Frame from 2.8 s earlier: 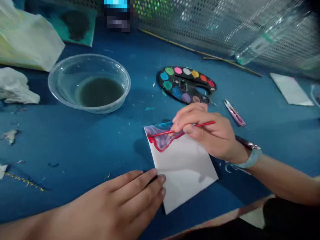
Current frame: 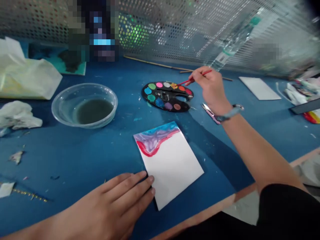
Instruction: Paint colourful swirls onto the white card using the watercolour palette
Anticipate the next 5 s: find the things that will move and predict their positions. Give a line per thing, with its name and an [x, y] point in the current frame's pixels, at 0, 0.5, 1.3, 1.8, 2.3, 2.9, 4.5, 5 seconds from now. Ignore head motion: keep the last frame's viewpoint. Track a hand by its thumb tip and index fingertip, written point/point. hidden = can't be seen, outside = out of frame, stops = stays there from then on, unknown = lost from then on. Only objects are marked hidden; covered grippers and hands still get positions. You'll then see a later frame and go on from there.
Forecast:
thin red paintbrush: [194, 79] [165, 147] [167, 148] [197, 98] [187, 78] [193, 78] [193, 79] [186, 78]
left hand: [138, 223]/[157, 200] [140, 226]/[155, 201] [136, 228]/[154, 202] [136, 226]/[154, 202] [137, 219]/[152, 198] [138, 223]/[157, 200] [135, 217]/[150, 199] unknown
right hand: [188, 76]/[188, 84] [165, 147]/[162, 155] [168, 147]/[166, 155] [196, 94]/[191, 103] [185, 71]/[184, 80] [188, 73]/[188, 82] [191, 73]/[190, 79] [185, 73]/[184, 80]

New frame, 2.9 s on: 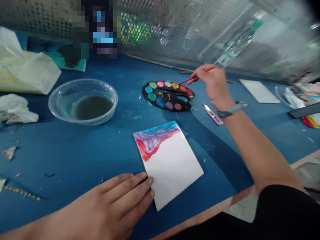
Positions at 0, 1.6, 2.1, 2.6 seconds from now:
thin red paintbrush: [197, 77] [197, 77] [189, 77] [192, 67]
left hand: [136, 224]/[156, 200] [132, 217]/[149, 199] unknown
right hand: [192, 71]/[191, 80] [196, 71]/[194, 78] [189, 72]/[187, 79] [191, 61]/[187, 70]

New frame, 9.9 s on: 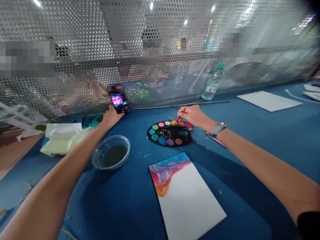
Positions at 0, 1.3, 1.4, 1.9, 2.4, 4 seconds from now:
thin red paintbrush: [181, 116] [184, 165] [182, 169] [188, 169] [199, 162] [192, 115]
left hand: [124, 112]/[119, 108] [126, 108]/[119, 99] [127, 109]/[117, 98] [125, 112]/[112, 98] unknown
right hand: [179, 113]/[179, 119] [184, 158]/[183, 167] [182, 164]/[182, 173] [190, 165]/[191, 173] [197, 159]/[195, 167] [190, 113]/[190, 118]

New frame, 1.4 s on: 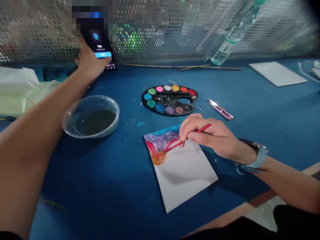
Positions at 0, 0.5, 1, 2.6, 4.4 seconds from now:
thin red paintbrush: [185, 139] [192, 140] [207, 133] [202, 76] [257, 80]
left hand: [109, 61]/[92, 39] [107, 67]/[82, 36] unknown
right hand: [187, 134]/[183, 144] [195, 136]/[193, 144] [206, 129]/[200, 137] [201, 72]/[198, 80] [258, 72]/[241, 83]

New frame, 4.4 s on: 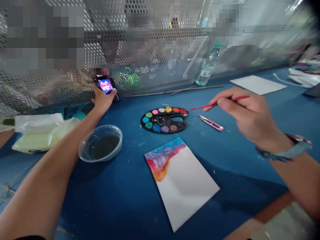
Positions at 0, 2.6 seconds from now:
thin red paintbrush: [218, 103] [115, 131]
right hand: [216, 99]/[209, 106] [112, 130]/[116, 138]

